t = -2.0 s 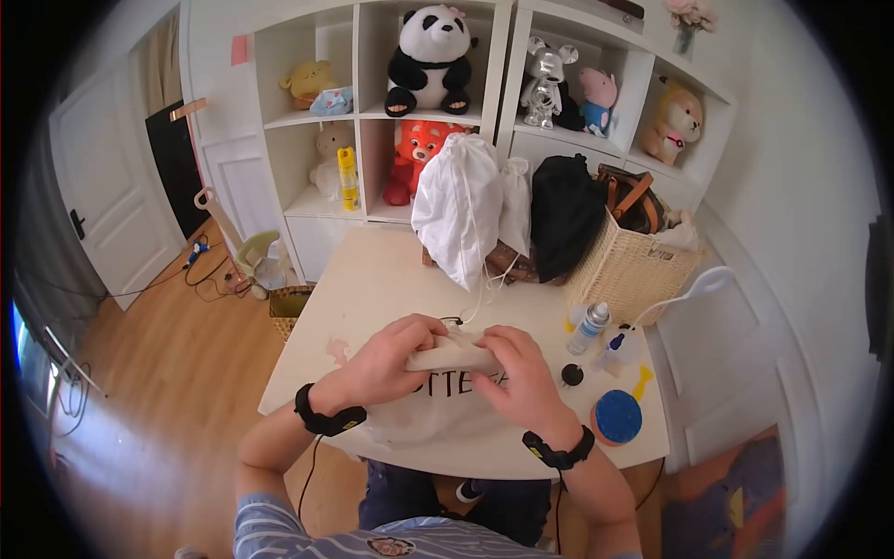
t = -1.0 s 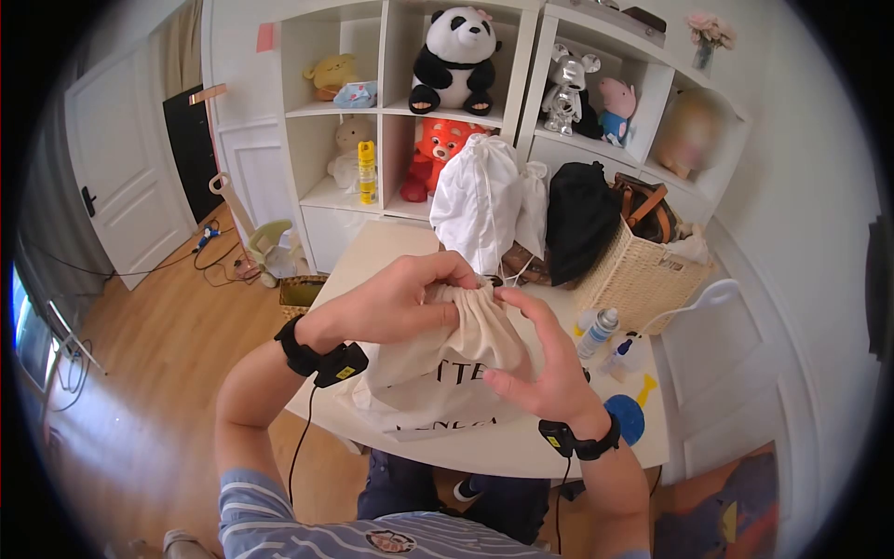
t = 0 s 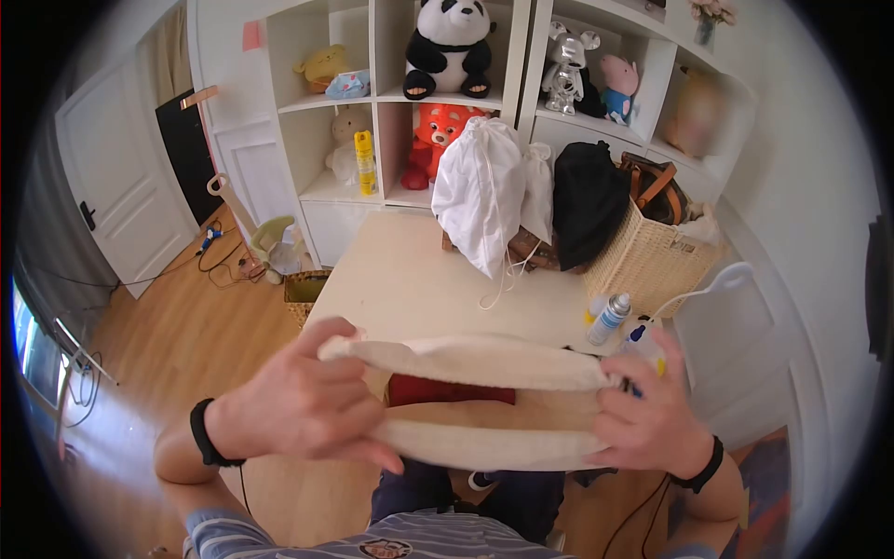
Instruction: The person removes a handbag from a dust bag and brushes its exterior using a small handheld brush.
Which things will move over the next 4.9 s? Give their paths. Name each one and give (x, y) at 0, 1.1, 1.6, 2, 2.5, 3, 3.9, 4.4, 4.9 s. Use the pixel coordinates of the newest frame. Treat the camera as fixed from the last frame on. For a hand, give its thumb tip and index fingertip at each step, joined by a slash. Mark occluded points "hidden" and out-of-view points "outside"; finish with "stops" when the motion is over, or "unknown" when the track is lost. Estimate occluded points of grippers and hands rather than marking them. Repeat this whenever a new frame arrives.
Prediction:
cream drawstring dust bag: (475, 405) (451, 385) (448, 413) (452, 419) (452, 398) (453, 419) (437, 389) (380, 330) (414, 267)
red leather handbag: (450, 391) (450, 391) (450, 391) (450, 391) (445, 349) (448, 373) (310, 297) (229, 352) (346, 366)
left hand: (396, 463)/(347, 426) (359, 370)/(394, 334) (384, 400)/(387, 395) (390, 432)/(386, 419) (400, 380)/(390, 327) (417, 390)/(411, 349) (276, 334)/(291, 306) (208, 407)/(208, 379) (313, 399)/(297, 378)
right hand: (592, 446)/(618, 429) (550, 373)/(537, 358) (543, 417)/(540, 414) (519, 429)/(521, 407) (499, 375)/(512, 339) (497, 428)/(500, 370) (495, 418)/(501, 406) (438, 302)/(433, 307) (448, 334)/(452, 308)

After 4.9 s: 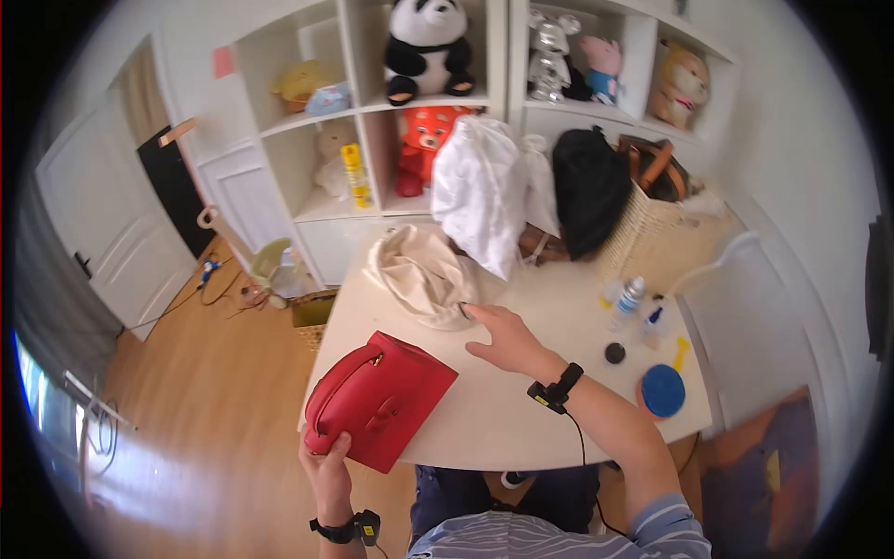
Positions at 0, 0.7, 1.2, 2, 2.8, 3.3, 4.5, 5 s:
red leather handbag: (379, 400) (501, 367) (480, 382) (493, 374) (502, 374) (529, 368) (551, 369) (550, 365)
small black brush with white bristles: (615, 354) (615, 354) (609, 363) (570, 313) (545, 352) (589, 383) (582, 354) (569, 396)
left hand: (343, 430)/(323, 411) (487, 410)/(460, 375) (483, 434)/(446, 393) (483, 435)/(452, 396) (485, 435)/(454, 397) stops
right hand: (469, 343)/(470, 315) (617, 355)/(624, 331) (607, 350)/(622, 359) (582, 302)/(599, 318) (556, 346)/(570, 357) (598, 393)/(605, 409) (593, 373)/(595, 384) (578, 403)/(581, 416)

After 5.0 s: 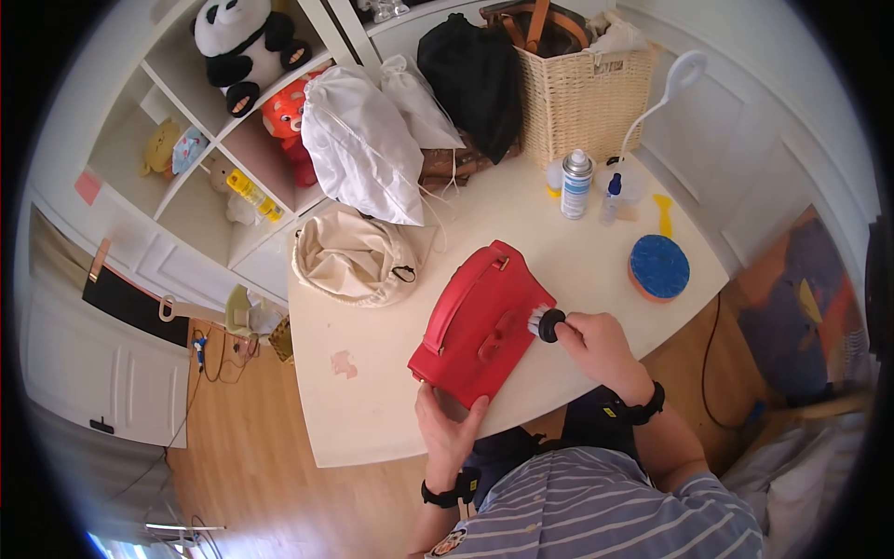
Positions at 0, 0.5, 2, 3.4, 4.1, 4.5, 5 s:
small black brush with white bristles: (548, 324) (530, 295) (553, 317) (447, 397) (505, 346) (535, 314) (521, 329)
right hand: (562, 328)/(572, 340) (549, 310)/(555, 314) (565, 321)/(579, 333) (467, 414)/(484, 411) (526, 352)/(540, 363) (552, 328)/(565, 346) (543, 337)/(555, 347)

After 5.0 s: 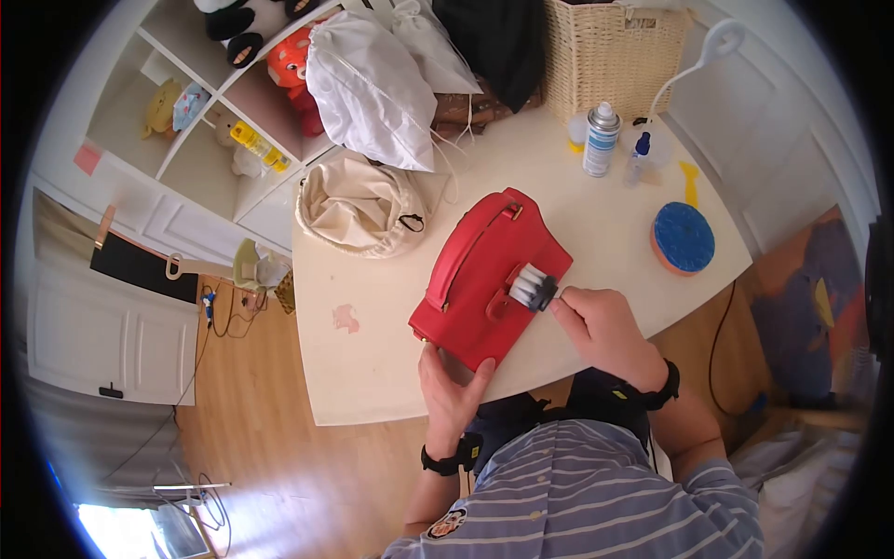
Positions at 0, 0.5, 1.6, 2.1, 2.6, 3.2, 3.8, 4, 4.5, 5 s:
small black brush with white bristles: (535, 289) (563, 255) (567, 256) (572, 264) (605, 247) (508, 342) (582, 233) (520, 294) (529, 298) (499, 343)
right hand: (558, 300)/(571, 312) (576, 259)/(592, 270) (566, 282)/(575, 287) (581, 274)/(592, 280) (608, 253)/(619, 266) (533, 350)/(542, 346) (592, 242)/(604, 251) (534, 323)/(540, 321) (554, 305)/(554, 306) (519, 370)/(522, 366)

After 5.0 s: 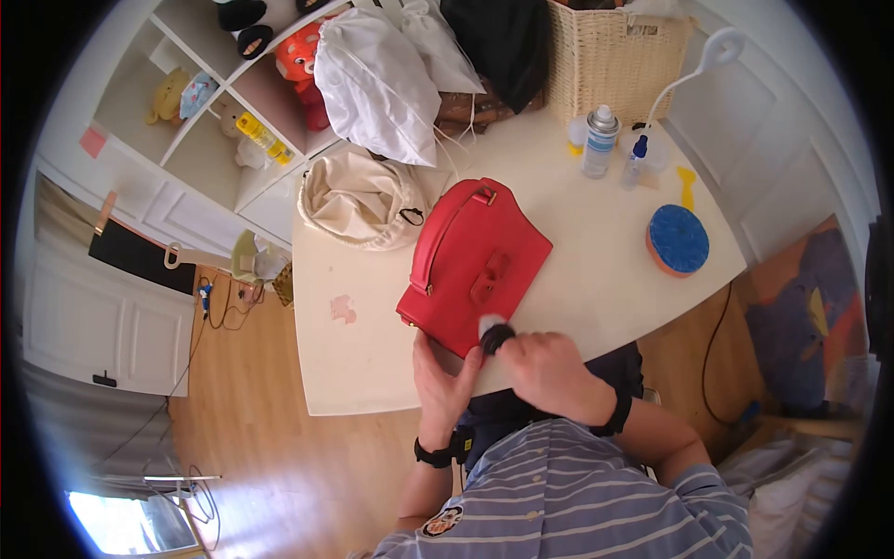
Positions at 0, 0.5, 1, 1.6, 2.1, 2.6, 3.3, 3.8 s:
red leather handbag: (474, 268) (473, 267) (473, 265) (477, 290) (462, 301) (468, 309) stops
small black brush with white bristles: (494, 335) (558, 268) (479, 345) (591, 260) (568, 264) (565, 289) (543, 268) (557, 304)
left hand: (479, 350)/(425, 322) (479, 348)/(425, 320) (482, 351)/(428, 321) (456, 361)/(423, 320) (406, 345)/(350, 293) (420, 335)/(374, 283) (415, 334)/(375, 283) (404, 320)/(376, 269)
right hand: (513, 362)/(516, 359) (575, 273)/(587, 283) (493, 355)/(512, 361) (607, 265)/(616, 278) (593, 267)/(597, 287) (588, 299)/(594, 312) (566, 260)/(575, 284) (570, 297)/(581, 305)

